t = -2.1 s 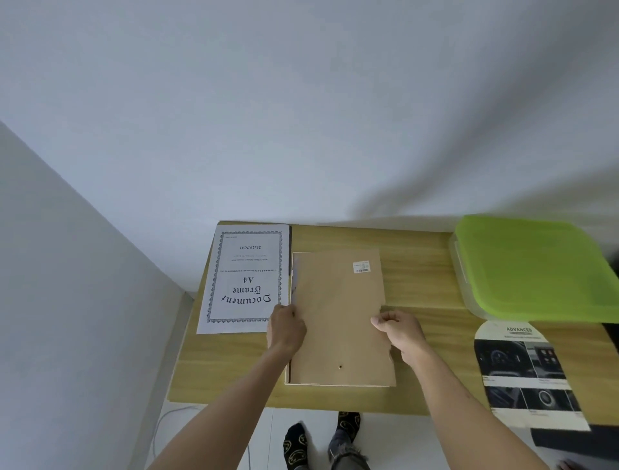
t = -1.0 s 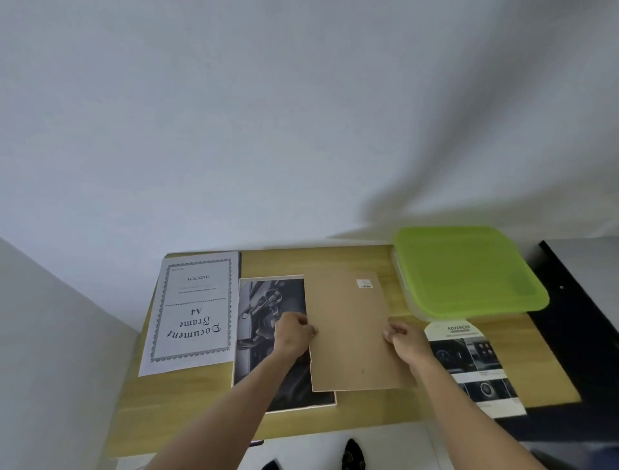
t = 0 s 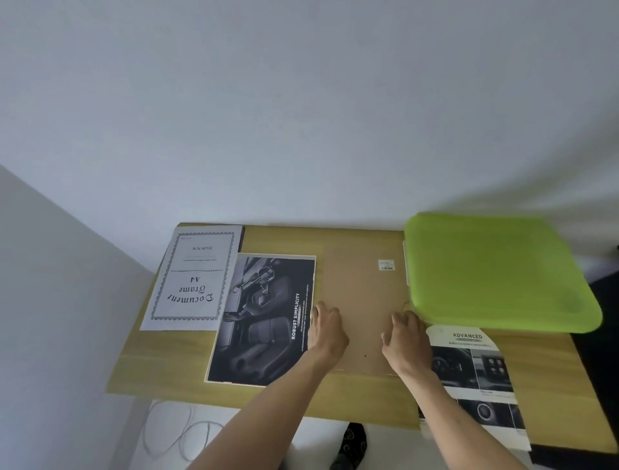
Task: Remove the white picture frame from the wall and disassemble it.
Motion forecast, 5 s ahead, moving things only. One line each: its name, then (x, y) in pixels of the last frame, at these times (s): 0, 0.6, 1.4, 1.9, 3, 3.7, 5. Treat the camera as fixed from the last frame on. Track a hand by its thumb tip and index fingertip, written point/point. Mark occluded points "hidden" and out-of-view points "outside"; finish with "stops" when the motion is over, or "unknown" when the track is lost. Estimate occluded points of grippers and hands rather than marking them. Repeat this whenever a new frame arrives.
dark car interior print: (264, 317) (277, 317) (283, 319) (283, 319) (285, 320) (294, 303) (457, 389)
left hand: (330, 331)/(335, 321) (258, 331)/(238, 293) (247, 336)/(243, 305) (246, 335)/(244, 305) (243, 338)/(242, 309) (212, 313)/(205, 312) (406, 409)/(402, 362)
right hand: (385, 332)/(396, 314) (287, 329)/(303, 308) (274, 331)/(293, 313) (262, 330)/(283, 310) (284, 319)/(303, 308) (293, 313)/(295, 300) (545, 428)/(549, 401)

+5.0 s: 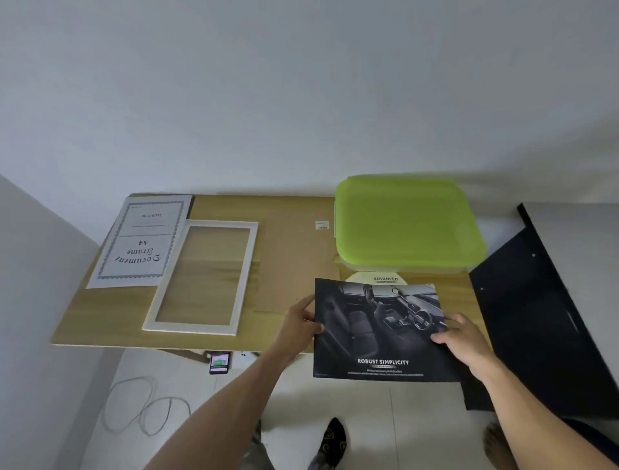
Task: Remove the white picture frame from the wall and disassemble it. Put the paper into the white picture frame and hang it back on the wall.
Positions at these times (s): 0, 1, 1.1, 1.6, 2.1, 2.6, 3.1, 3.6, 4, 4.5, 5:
dark car interior print: (382, 329) (405, 319) (405, 319) (386, 301) stops
"Document Frame A4" paper: (142, 239) (142, 239) (142, 239) (142, 239) (142, 239) (137, 241) (117, 228) (97, 207) (147, 221) (181, 258) (196, 283)
left hand: (321, 331)/(321, 295) (369, 332)/(365, 304) (369, 331)/(366, 305) (311, 290)/(308, 276) (172, 260)/(172, 249) (126, 278)/(120, 256) (81, 254)/(97, 242) (43, 200)/(46, 195) (63, 208)/(66, 195) (125, 243)/(127, 225) (158, 279)/(166, 247)
right hand: (433, 340)/(441, 321) (435, 323)/(446, 304) (435, 324)/(446, 305) (383, 300)/(390, 286) (225, 265)/(229, 254) (138, 281)/(147, 257) (128, 255)/(122, 243) (97, 192)/(103, 200) (169, 170)/(180, 202) (215, 261)/(227, 243) (225, 280)/(229, 267)

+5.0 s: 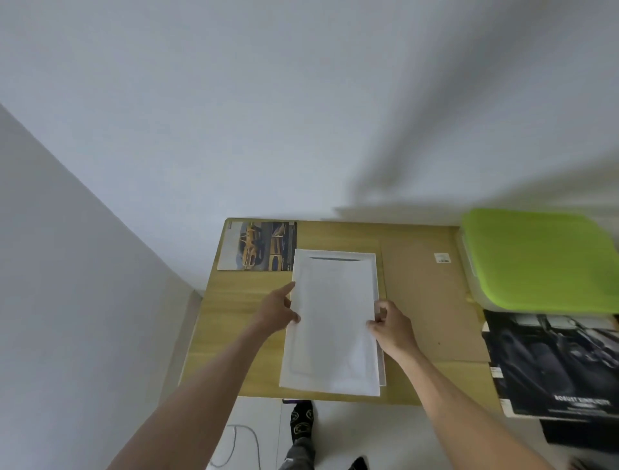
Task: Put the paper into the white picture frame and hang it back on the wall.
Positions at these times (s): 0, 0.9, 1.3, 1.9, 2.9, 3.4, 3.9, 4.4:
large brown backing board: (430, 298) (430, 298) (430, 298) (430, 298) (433, 297) (425, 300) (356, 289) (337, 303)
"Document Frame A4" paper: (333, 325) (335, 313) (334, 312) (335, 311) (340, 309) (340, 309) (340, 309) hidden
left hand: (296, 321)/(294, 283) (307, 307)/(296, 276) (296, 295)/(295, 273) (302, 306)/(295, 275) (416, 308)/(399, 297) (396, 301)/(394, 286) (320, 319)/(309, 276) (293, 335)/(289, 294)
right hand: (371, 324)/(372, 308) (370, 305)/(373, 289) (368, 304)/(372, 289) (369, 305)/(374, 285) (469, 318)/(473, 305) (460, 322)/(462, 308) (393, 326)/(396, 295) (372, 340)/(376, 312)

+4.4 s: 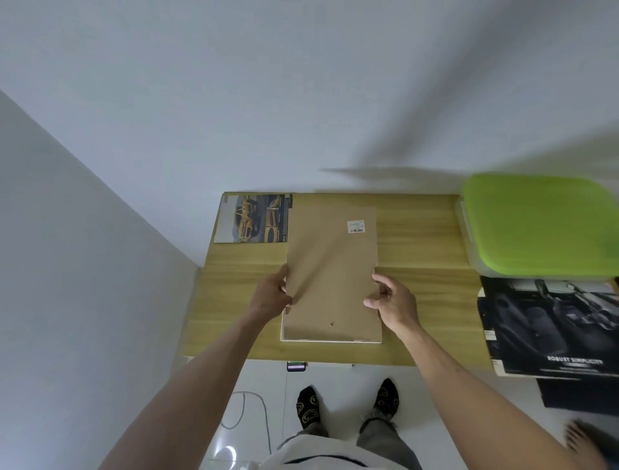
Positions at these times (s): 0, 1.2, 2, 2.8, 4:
large white picture frame: (332, 279) (332, 279) (332, 279) (330, 283) (476, 188)
left hand: (288, 302)/(285, 264) (290, 304)/(287, 282) (294, 304)/(300, 243) (304, 275)/(289, 266) (499, 185)/(490, 161)
right hand: (366, 306)/(371, 279) (364, 305)/(367, 268) (360, 306)/(354, 242) (361, 293)/(372, 268) (522, 105)/(528, 82)

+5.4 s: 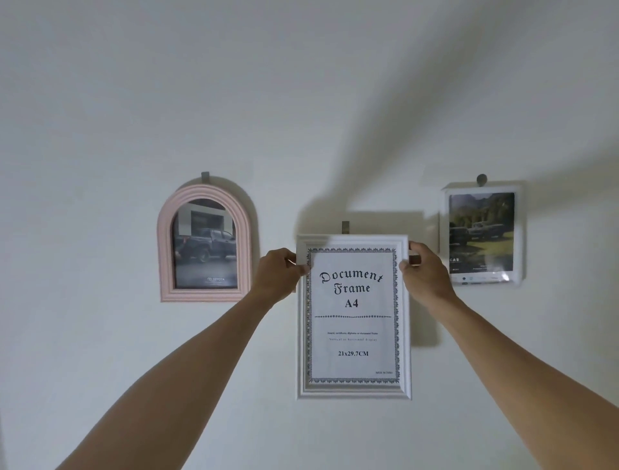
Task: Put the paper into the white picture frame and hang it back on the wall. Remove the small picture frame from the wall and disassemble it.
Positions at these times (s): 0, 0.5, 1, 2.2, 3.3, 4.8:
large white picture frame: (353, 316) (343, 309) (343, 305) (346, 305) (348, 300) (348, 300)
"Document Frame A4" paper: (353, 316) (344, 310) (344, 305) stops
small white picture frame with truck photo: (482, 235) (482, 235) (482, 235) (482, 235) (485, 240) (438, 426)
left hand: (306, 270)/(301, 268) (298, 267)/(291, 263) (300, 267)/(296, 262) (305, 263)/(293, 262) (458, 233)/(433, 220) (415, 449)/(402, 438)
right hand: (405, 261)/(400, 247) (390, 259)/(391, 236) (391, 262)/(395, 241) (396, 263)/(400, 248) (525, 235)/(545, 213) (478, 433)/(472, 400)

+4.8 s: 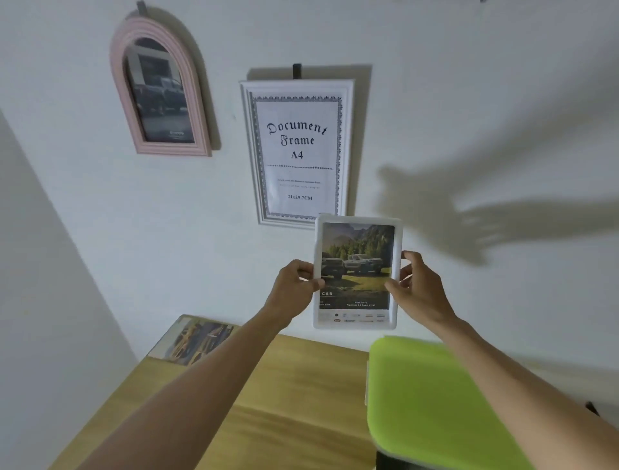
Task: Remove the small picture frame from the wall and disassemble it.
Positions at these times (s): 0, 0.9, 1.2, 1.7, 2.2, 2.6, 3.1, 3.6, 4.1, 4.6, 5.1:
small white picture frame with truck photo: (356, 272) (263, 336) (234, 352) (216, 382) (206, 407) (213, 405) (215, 420) stops
small brown backing board with stand: hidden (257, 318) (235, 352) (216, 382) (205, 406) (211, 403) (216, 414) (217, 411) (247, 406) (312, 412) (326, 415)
left hand: (322, 282)/(316, 274) (273, 343)/(269, 338) (225, 331)/(215, 314) (198, 368)/(203, 324) (190, 383)/(197, 357) (198, 379)/(194, 371) (197, 393)/(198, 389) (199, 393)/(201, 383) (226, 396)/(234, 369) (291, 411)/(295, 384) (305, 433)/(299, 418)
right hand: (389, 281)/(398, 258) (275, 306)/(274, 308) (260, 323)/(253, 316) (258, 365)/(260, 341) (243, 388)/(251, 370) (243, 389)/(245, 387) (247, 400)/(253, 397) (251, 397)/(255, 395) (263, 413)/(292, 388) (322, 416)/(346, 403) (335, 434)/(352, 416)

